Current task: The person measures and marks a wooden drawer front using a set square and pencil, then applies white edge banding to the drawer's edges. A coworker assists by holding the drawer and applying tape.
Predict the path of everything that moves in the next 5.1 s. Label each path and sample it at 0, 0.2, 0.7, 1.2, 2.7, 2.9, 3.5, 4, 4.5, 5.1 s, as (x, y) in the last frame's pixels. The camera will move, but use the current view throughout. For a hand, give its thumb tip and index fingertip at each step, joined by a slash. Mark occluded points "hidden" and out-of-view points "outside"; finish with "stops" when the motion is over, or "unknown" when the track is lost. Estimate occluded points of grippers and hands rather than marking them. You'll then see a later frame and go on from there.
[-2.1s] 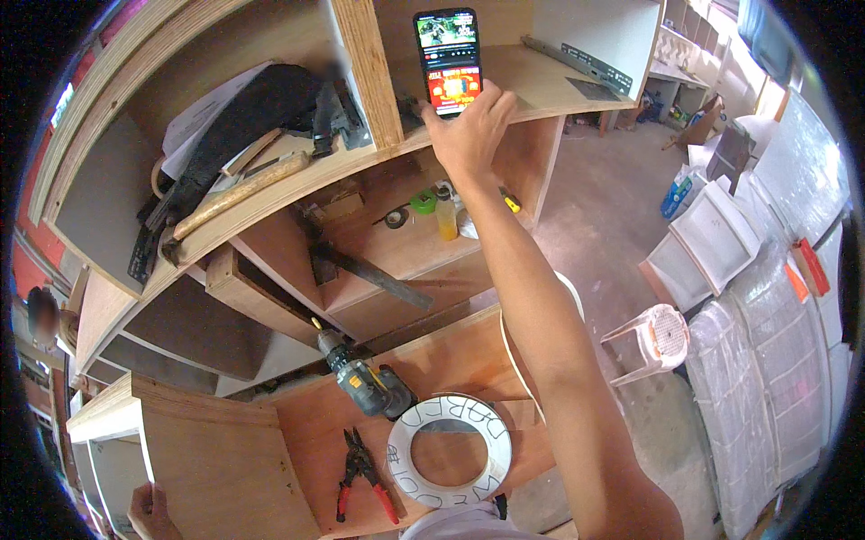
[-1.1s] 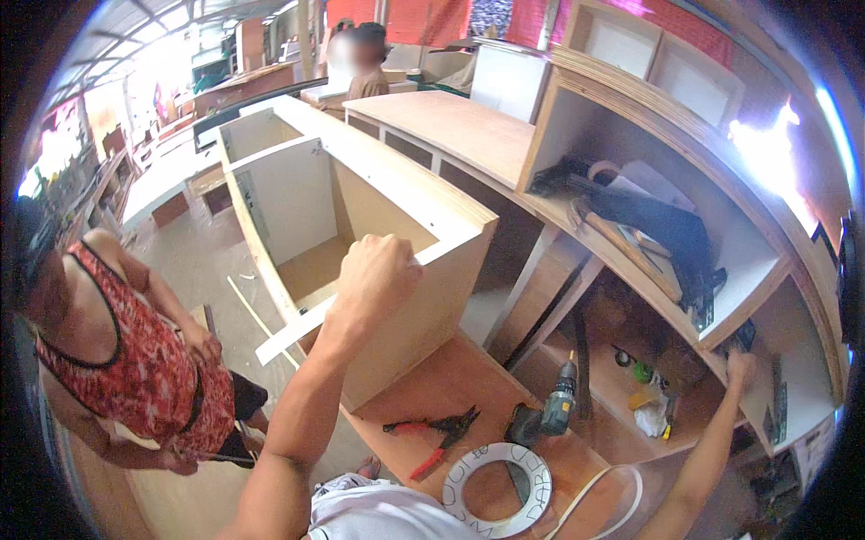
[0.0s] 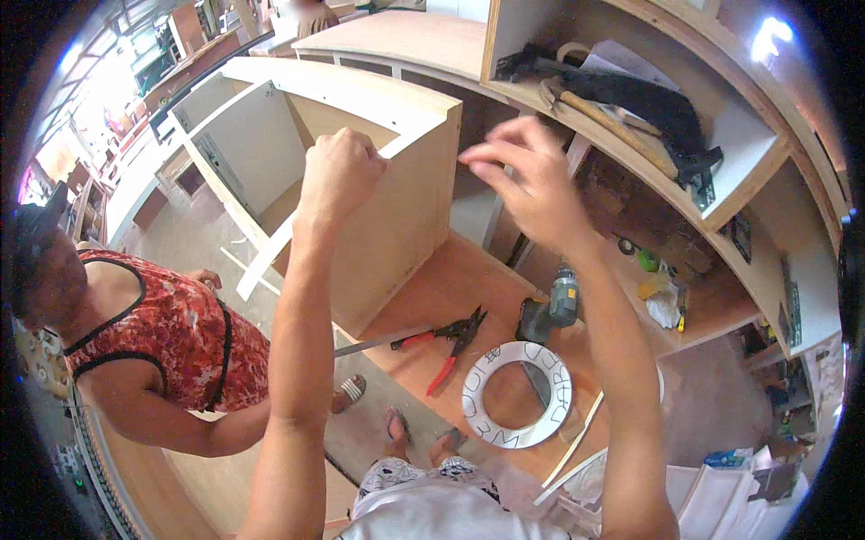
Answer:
white edge banding strip: (286, 232) (299, 223) (308, 220) (385, 144) (341, 183) (348, 181) (365, 176) (369, 179) (368, 176) (316, 259)
left hand: (380, 163)/(370, 163) (392, 159)/(379, 158) (388, 156)/(383, 159) (376, 160)/(368, 157) (325, 199)/(328, 184) (333, 199)/(334, 186) (342, 196)/(350, 184) (336, 213)/(353, 179) (341, 219)/(362, 174) (371, 214)/(360, 175)
right hand: (474, 170)/(471, 157) (439, 115)/(476, 86) (423, 119)/(453, 101) (409, 114)/(447, 98) (423, 113)/(455, 99) (428, 114)/(458, 103) (419, 112)/(446, 107) (413, 124)/(454, 107) (407, 159)/(392, 152) (424, 159)/(409, 151)

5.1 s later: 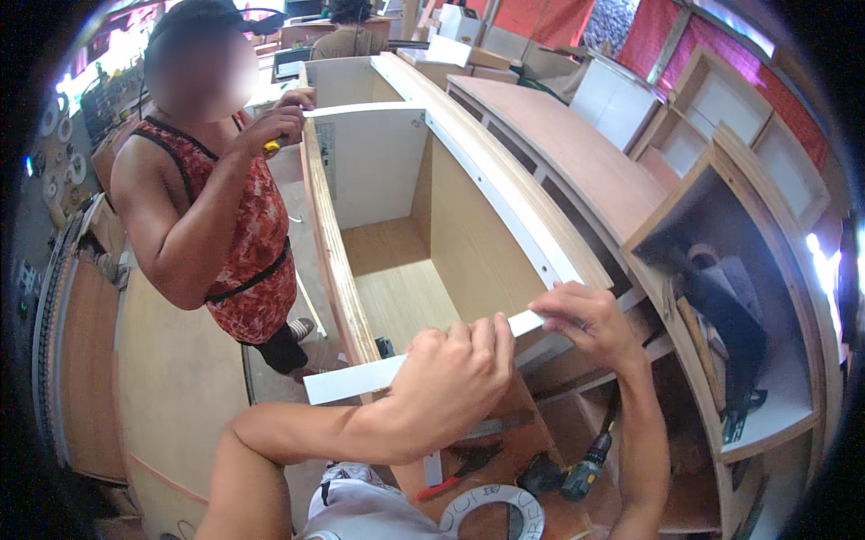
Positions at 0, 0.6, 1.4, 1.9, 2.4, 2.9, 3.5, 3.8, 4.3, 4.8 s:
white edge banding strip: (395, 371) (405, 352) (443, 346) (441, 346) (461, 341) (447, 347) (457, 329) (457, 331) (422, 335) (404, 368)
left hand: (478, 367)/(487, 321) (483, 355)/(474, 342) (430, 363)/(413, 356) (420, 367)/(410, 348) (423, 362)/(410, 351) (423, 370)/(411, 358) (423, 358)/(408, 348) (425, 361)/(404, 358) (387, 368)/(399, 331) (364, 387)/(365, 366)
right hand: (546, 325)/(537, 308) (525, 331)/(518, 309) (467, 353)/(460, 329) (467, 351)/(460, 329) (422, 341)/(452, 312) (504, 310)/(546, 263) (561, 275)/(601, 269) (569, 273)/(599, 269) (592, 278)/(624, 279) (404, 382)/(399, 348)

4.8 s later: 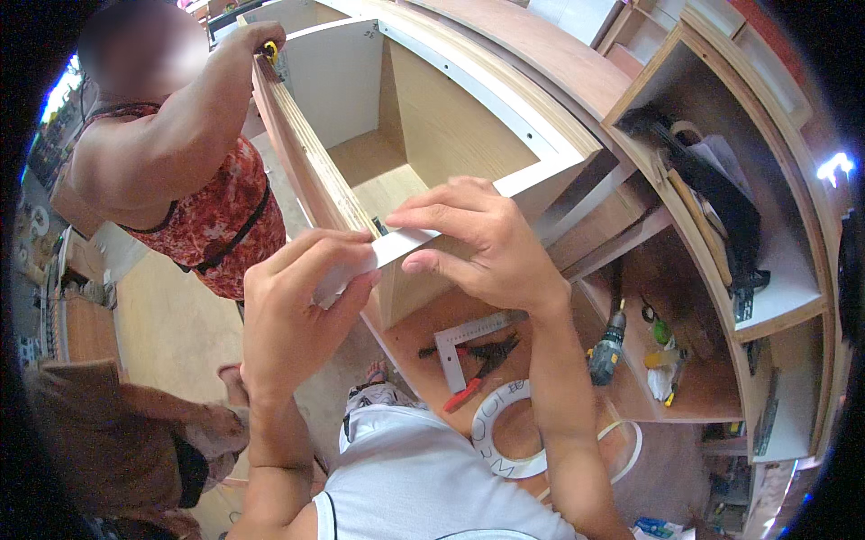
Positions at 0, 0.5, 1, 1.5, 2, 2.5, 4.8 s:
white edge banding strip: (408, 242) (390, 252) (404, 246) (414, 239) (406, 245) (412, 241) (409, 251)
left hand: (369, 272)/(366, 247) (364, 280)/(359, 263) (372, 286)/(381, 228) (377, 270)/(371, 244) (357, 247)/(367, 219) (385, 255)/(382, 232) (372, 272)/(378, 224)
right hand: (411, 258)/(399, 221) (398, 262)/(393, 239) (408, 258)/(400, 225) (418, 260)/(403, 226) (401, 274)/(399, 240) (410, 268)/(412, 225) (399, 272)/(393, 241)

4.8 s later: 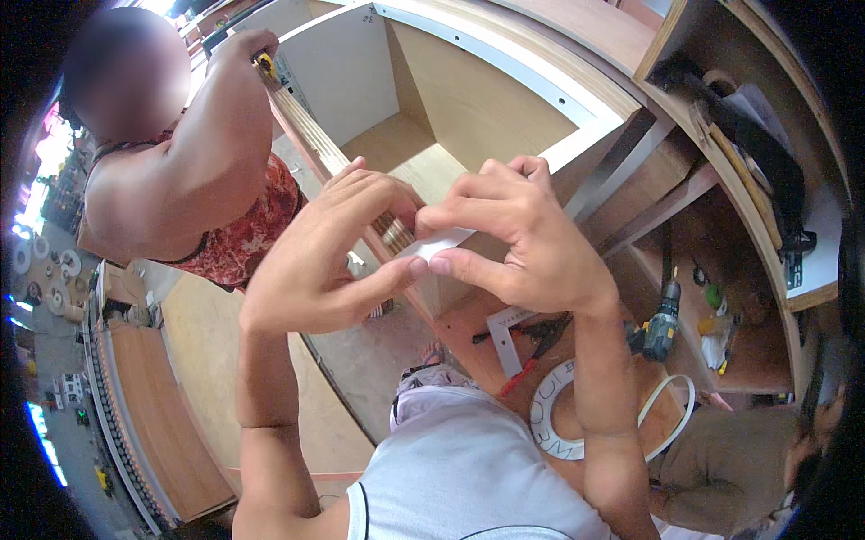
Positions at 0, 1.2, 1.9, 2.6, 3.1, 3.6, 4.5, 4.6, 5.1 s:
white edge banding strip: (446, 242) (440, 223) (417, 217) (418, 256) (475, 205) (467, 233) (472, 248) (476, 244) (357, 133)
left hand: (408, 271)/(408, 216) (416, 258)/(401, 244) (409, 258)/(395, 246) (417, 237)/(382, 228) (393, 244)/(341, 229) (391, 250)/(345, 235) (398, 372)/(396, 373) (419, 387)/(415, 377) (367, 381)/(362, 379)
right hand: (438, 266)/(427, 233) (417, 220)/(431, 211) (425, 236)/(427, 218) (423, 281)/(423, 219) (406, 290)/(416, 234) (558, 176)/(571, 133) (578, 119)/(581, 119) (584, 118)/(586, 118) (621, 86)/(623, 100)

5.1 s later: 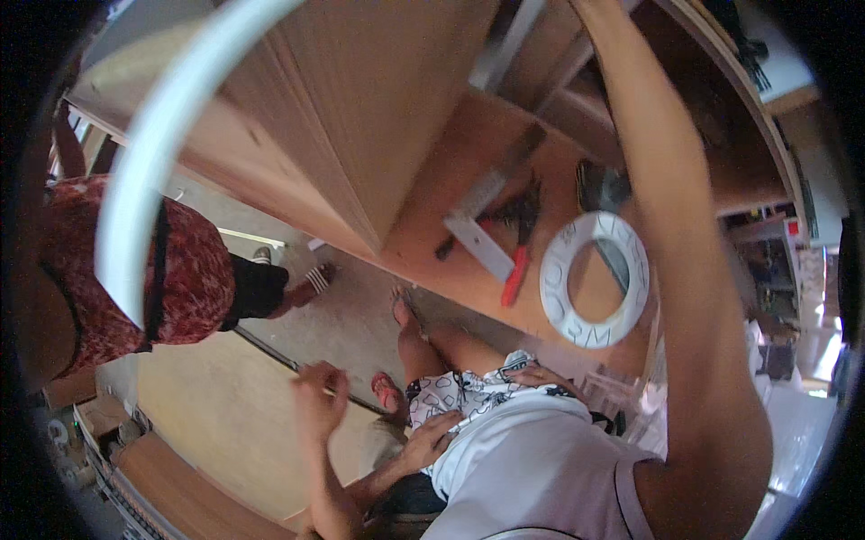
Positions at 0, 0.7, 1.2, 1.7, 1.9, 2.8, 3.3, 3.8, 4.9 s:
left hand: (343, 376)/(337, 377) (316, 535)/(312, 539) outside/(399, 529) outside outside (98, 383)/(103, 372) (141, 488)/(144, 489) (159, 426)/(168, 418) (222, 419)/(230, 410)
right hand: outside (483, 448)/(474, 430) (421, 456)/(389, 433) outside outside (127, 450)/(137, 448) (153, 438)/(160, 434) (187, 411)/(195, 412) (246, 467)/(245, 460)

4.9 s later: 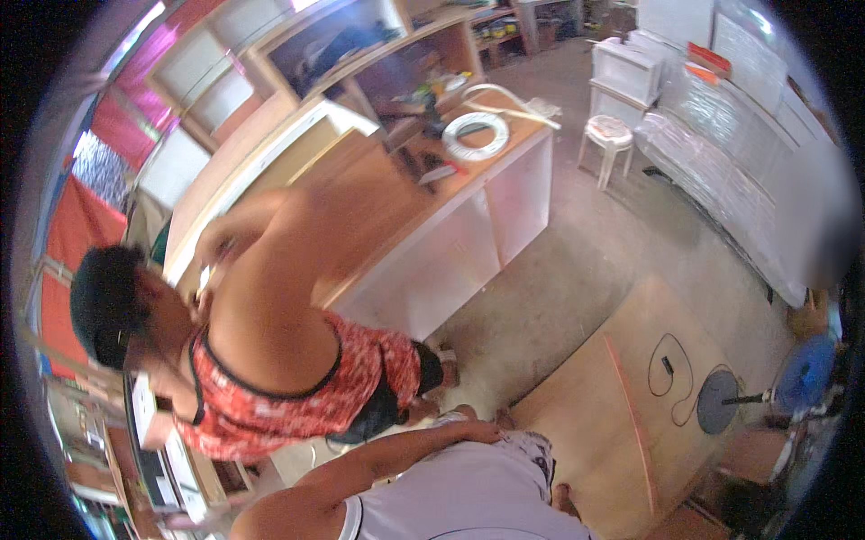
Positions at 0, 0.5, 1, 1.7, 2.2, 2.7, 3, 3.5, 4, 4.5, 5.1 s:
white edge banding strip: (347, 125) (347, 125) (347, 125) (347, 125) (372, 135) (373, 127) (371, 132) (353, 135) (322, 143) (339, 138) (357, 131)
metal set square: (426, 169) (426, 169) (426, 169) (426, 169) (426, 169) (426, 169) (426, 169) (426, 169) (426, 169) (427, 169) (448, 111)
left hand: (498, 445)/(498, 440) (577, 413)/(570, 406) (599, 284)/(595, 285) (390, 138)/(361, 126) (396, 129)/(359, 137) (386, 123)/(362, 141) (381, 128)/(362, 143) (368, 134)/(353, 150) (343, 150)/(330, 159) (359, 142)/(346, 149) (390, 138)/(353, 147)
right hand: (559, 468)/(554, 469) (595, 452)/(590, 450) (673, 313)/(669, 319) (434, 105)/(430, 104) (375, 122)/(364, 127) (377, 121)/(365, 127) (376, 124)/(358, 125) (475, 164)/(478, 166) (488, 177)/(485, 179) (455, 190)/(437, 175) (459, 129)/(456, 125)

